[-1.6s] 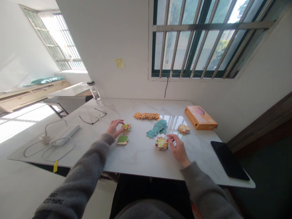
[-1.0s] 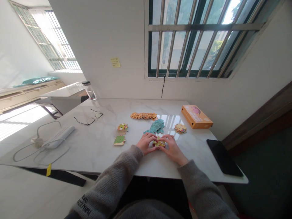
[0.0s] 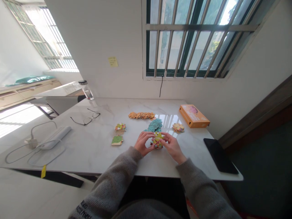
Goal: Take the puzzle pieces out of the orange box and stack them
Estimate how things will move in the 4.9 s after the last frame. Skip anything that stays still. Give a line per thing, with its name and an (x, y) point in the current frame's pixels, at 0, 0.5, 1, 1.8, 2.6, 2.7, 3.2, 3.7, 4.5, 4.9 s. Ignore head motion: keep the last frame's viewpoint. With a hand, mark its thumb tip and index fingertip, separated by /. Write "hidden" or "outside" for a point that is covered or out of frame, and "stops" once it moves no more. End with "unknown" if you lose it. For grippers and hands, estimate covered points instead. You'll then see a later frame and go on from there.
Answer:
yellow-green puzzle piece: (158, 136) (167, 130) (177, 126) (178, 127) (178, 127) (178, 127) hidden hidden hidden hidden
bright pink patterned puzzle piece: hidden (157, 141) (157, 141) (157, 141) (156, 138) (156, 138) (175, 126) (177, 127) stops
pale blue and green puzzle piece: hidden hidden hidden hidden hidden hidden (158, 142) (158, 142) (156, 139) (137, 131)
left hand: (154, 144)/(156, 137) (152, 143)/(152, 132) (151, 142)/(154, 137) (155, 146)/(154, 141) (154, 143)/(154, 138) (154, 143)/(154, 139) (154, 144)/(155, 138) (154, 145)/(155, 142) (151, 144)/(151, 140) (133, 135)/(133, 133)
right hand: (160, 140)/(159, 133) (168, 134)/(169, 129) (179, 127)/(180, 127) (158, 145)/(156, 142) (162, 142)/(160, 134) (161, 142)/(160, 134) (174, 128)/(176, 125) (178, 127)/(179, 126) (158, 143)/(157, 136) (164, 138)/(161, 131)

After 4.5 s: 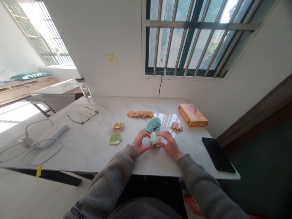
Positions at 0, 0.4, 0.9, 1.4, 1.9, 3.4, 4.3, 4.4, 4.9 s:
pale blue and green puzzle piece: (154, 138) (136, 129) (118, 125) stops
pink and white puzzle piece: hidden (155, 141) (155, 141) (155, 141) (155, 141) (155, 140) (156, 138) (156, 137) (176, 125)
left hand: (150, 143)/(150, 139) (131, 134)/(131, 132) (114, 128)/(113, 126) (114, 129)/(114, 127) (150, 143)/(152, 139) (151, 143)/(153, 140) (154, 140)/(154, 136) (154, 140)/(153, 137) (154, 144)/(154, 138)
right hand: (157, 142)/(156, 135) (162, 137)/(160, 130) (162, 136)/(160, 130) (163, 135)/(161, 129) (163, 135)/(160, 130) (159, 143)/(156, 139) (159, 141)/(158, 137) (159, 141)/(158, 137) (176, 127)/(177, 123)

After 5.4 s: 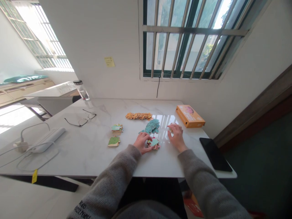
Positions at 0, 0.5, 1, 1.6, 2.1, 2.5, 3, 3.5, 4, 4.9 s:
teal and green puzzle piece: (154, 142) (154, 142) (154, 141) (118, 126) stops
turquoise multicolored puzzle piece: hidden hidden hidden (154, 141) (154, 141) (155, 142) (155, 142) (176, 126) stops
left hand: (153, 147)/(151, 142) (150, 146)/(152, 142) (148, 146)/(151, 140) (116, 130)/(116, 126) (113, 130)/(114, 127) (122, 129)/(123, 127) (154, 148)/(153, 141) (150, 146)/(151, 140) (154, 148)/(152, 142) (153, 146)/(153, 141)
right hand: (169, 131)/(168, 128) (155, 145)/(154, 141) (156, 143)/(154, 137) (161, 137)/(157, 133) (161, 137)/(157, 133) (157, 144)/(154, 140) (155, 146)/(154, 140) (173, 126)/(177, 125) (166, 133)/(164, 131) (154, 146)/(156, 139)

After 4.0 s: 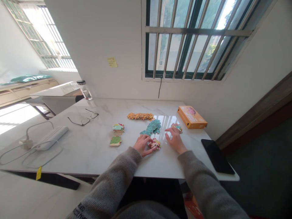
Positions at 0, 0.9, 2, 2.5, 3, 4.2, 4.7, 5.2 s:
cream and red puzzle piece: (154, 144) (155, 142) (155, 140) (153, 140) (154, 141) (118, 126) stops
left hand: (155, 149)/(153, 143) (154, 146)/(154, 141) (151, 141)/(151, 138) (150, 140)/(152, 140) (151, 143)/(153, 140) (114, 130)/(115, 127) (128, 130)/(130, 129) (153, 147)/(154, 142)
right hand: (167, 133)/(165, 131) (155, 146)/(157, 139) (156, 144)/(157, 140) (159, 142)/(155, 140) (159, 140)/(156, 140) (160, 140)/(156, 137) (154, 147)/(154, 143) (155, 147)/(154, 140)

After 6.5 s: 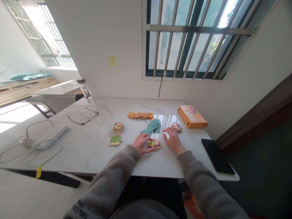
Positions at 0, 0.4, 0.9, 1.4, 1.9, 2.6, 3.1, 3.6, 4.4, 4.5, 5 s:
lime green and pink puzzle piece: (153, 144) (153, 142) (161, 130) (176, 126) (176, 126) (176, 126) hidden hidden hidden hidden hidden
peach and pink puzzle piece: hidden hidden (155, 144) (155, 144) (155, 142) (161, 130) (176, 126) stops
peach, red and yellow puzzle piece: hidden hidden hidden hidden hidden (155, 144) (155, 144) (154, 144) (157, 139) (155, 138) (154, 138)
left hand: (153, 149)/(152, 141) (151, 146)/(151, 142) (150, 144)/(152, 139) (150, 146)/(152, 143) (151, 146)/(152, 143) (149, 143)/(151, 138) (150, 143)/(152, 142) (150, 147)/(153, 143) (153, 146)/(152, 140) (154, 148)/(153, 139) (151, 144)/(153, 135)
right hand: (165, 133)/(163, 131) (155, 146)/(154, 141) (162, 136)/(164, 131) (176, 127)/(179, 128) (157, 142)/(155, 139) (163, 134)/(163, 131) (175, 127)/(178, 126) (158, 143)/(156, 143) (160, 135)/(157, 132) (159, 134)/(158, 133) (157, 135)/(158, 135)

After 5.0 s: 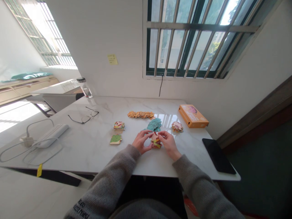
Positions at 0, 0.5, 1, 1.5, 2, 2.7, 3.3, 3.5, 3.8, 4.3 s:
peach, red and yellow puzzle piece: (155, 137) (151, 136) (119, 124) stops
brown puzzle piece with yellow stripe: hidden (155, 144) (155, 144) (155, 144) (155, 144) (155, 142) (155, 139) (154, 139) stops
left hand: (152, 144)/(154, 134) (145, 141)/(147, 136) (116, 127)/(117, 123) (114, 129)/(116, 124) (138, 136)/(139, 134) (149, 146)/(152, 141) (153, 145)/(153, 136) (153, 145)/(154, 137) (149, 144)/(154, 139) (149, 142)/(152, 137)
right hand: (157, 135)/(158, 134) (160, 134)/(160, 131) (158, 136)/(157, 132) (158, 137)/(156, 133) (164, 134)/(161, 131) (160, 136)/(158, 133) (156, 138)/(154, 132) (156, 138)/(154, 131) (156, 138)/(156, 134) (157, 135)/(159, 137)

